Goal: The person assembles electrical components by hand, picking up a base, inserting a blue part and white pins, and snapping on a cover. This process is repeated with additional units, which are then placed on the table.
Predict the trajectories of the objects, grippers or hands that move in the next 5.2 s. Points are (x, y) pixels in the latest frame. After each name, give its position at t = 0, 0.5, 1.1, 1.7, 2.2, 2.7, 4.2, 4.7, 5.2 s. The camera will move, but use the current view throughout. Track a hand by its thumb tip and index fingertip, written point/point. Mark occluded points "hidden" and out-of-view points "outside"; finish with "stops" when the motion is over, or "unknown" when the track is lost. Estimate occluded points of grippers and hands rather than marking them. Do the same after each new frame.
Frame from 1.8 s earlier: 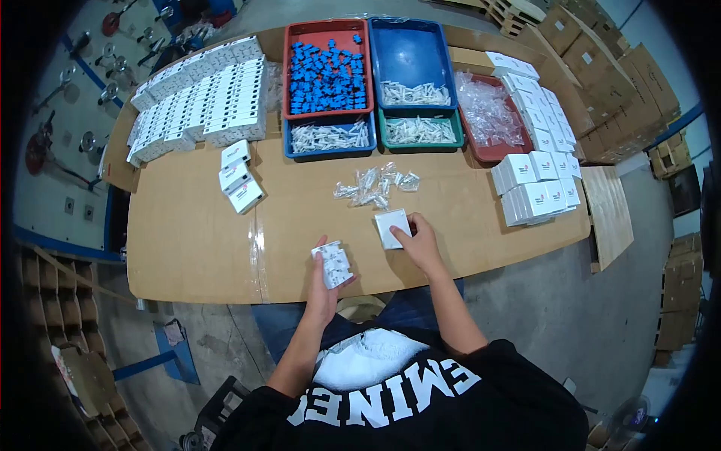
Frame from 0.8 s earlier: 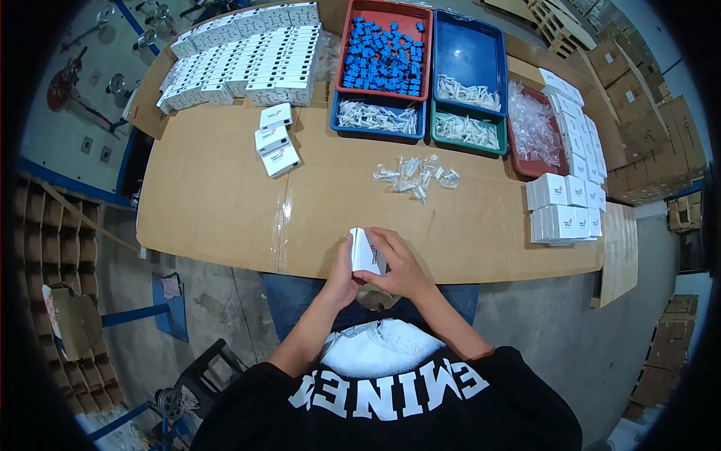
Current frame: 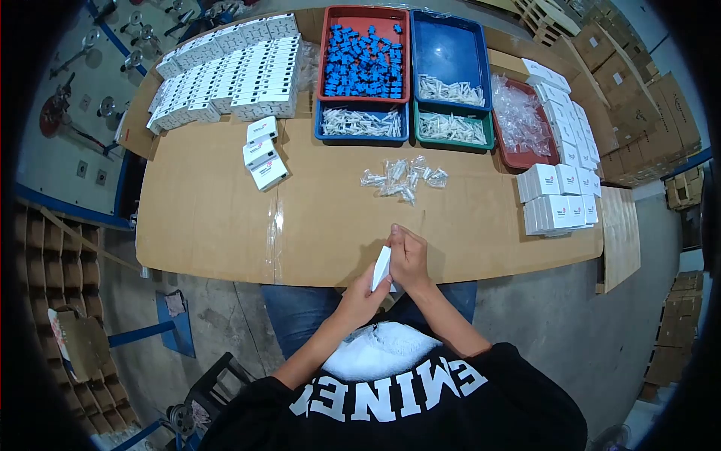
white box lid with logo: (383, 268) (377, 249) (541, 165) (553, 175) (559, 177) stops
white box lid with logo: (261, 129) (261, 129) (261, 129) (261, 129) (261, 129) (275, 149) (378, 264) (415, 226) (423, 238)
left hand: (387, 278)/(388, 262) (368, 256)/(372, 243) (386, 256)/(386, 238) (354, 234)/(349, 218) (282, 136)/(248, 117) (289, 166)/(266, 140) (356, 238)/(379, 240) (352, 245)/(380, 240) (378, 268)/(379, 236)
right hand: (392, 228)/(389, 241) (384, 256)/(390, 239) (524, 172)/(548, 165) (541, 176)/(560, 171) (450, 216)/(454, 207) (430, 220)/(432, 214) (361, 273)/(366, 237) (400, 228)/(413, 204) (378, 247)/(384, 242)

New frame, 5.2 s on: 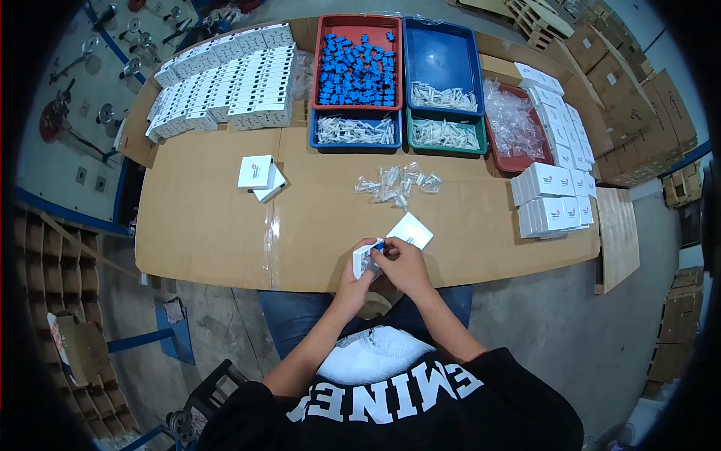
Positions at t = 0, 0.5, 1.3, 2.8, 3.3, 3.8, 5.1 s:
white box lid with logo: (410, 233) (410, 233) (410, 233) (361, 259) (355, 261) (346, 260) (369, 271)
white box base with insert: (366, 260) (325, 253) (342, 256) (341, 258) (344, 252) (342, 258) (368, 271)
small blue plastic part: (380, 246) (385, 230) hidden hidden hidden hidden hidden
left hand: (372, 272)/(373, 241) (330, 259)/(322, 231) (337, 250)/(342, 235) (338, 265)/(341, 237) (345, 267)/(344, 237) (328, 243)/(346, 232) (382, 284)/(384, 274)
right hand: (372, 253)/(378, 247) (381, 226)/(383, 220) (351, 258)/(354, 256) (385, 236)/(365, 242) (379, 238)/(363, 247) (358, 280)/(363, 231) (379, 231)/(378, 245)

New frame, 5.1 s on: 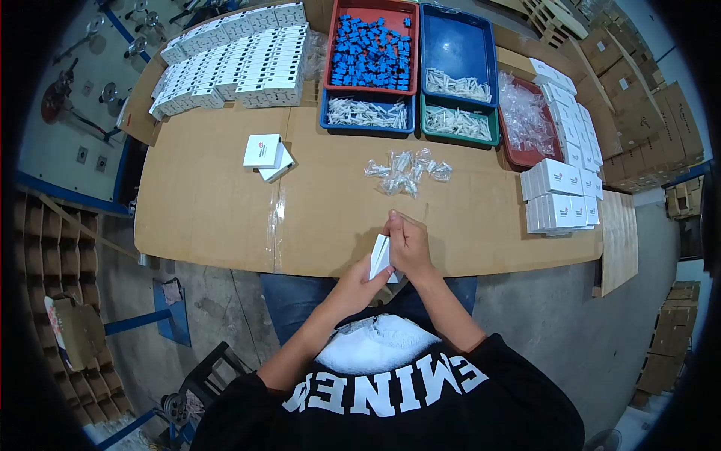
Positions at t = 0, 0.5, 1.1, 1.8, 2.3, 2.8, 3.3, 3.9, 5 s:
white box lid with logo: (383, 257) (371, 235) (384, 258) (519, 219) stops
white box lid with logo: (261, 150) (261, 150) (261, 150) (261, 150) (261, 150) (323, 182) (380, 241) (368, 255) (441, 207)
left hand: (390, 272)/(392, 261) (370, 248)/(368, 232) (380, 258)/(380, 238) (371, 247)/(369, 229) (271, 183)/(245, 166) (330, 207)/(304, 167) (380, 262)/(364, 223) (348, 234)/(375, 236) (365, 261)/(362, 229)
right hand: (390, 216)/(387, 230) (385, 242)/(388, 228) (392, 259)/(394, 248) (504, 235)/(528, 228) (499, 231)/(514, 222) (416, 221)/(424, 204) (374, 256)/(379, 216) (361, 271)/(362, 234) (370, 243)/(373, 236)

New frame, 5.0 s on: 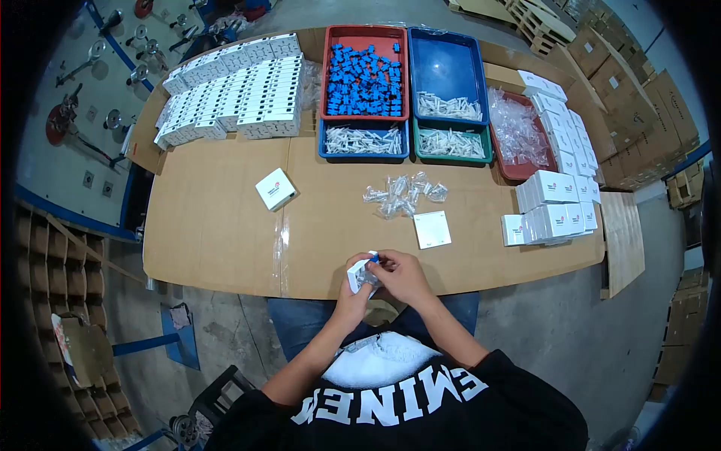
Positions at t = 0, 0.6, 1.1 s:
white box base with insert: (362, 275) (342, 276) (343, 276)
left hand: (367, 283)/(363, 253) (346, 280)/(339, 253) (330, 268)/(338, 254)
right hand: (371, 265)/(374, 259) (369, 212)/(369, 201) (384, 235)/(387, 225)

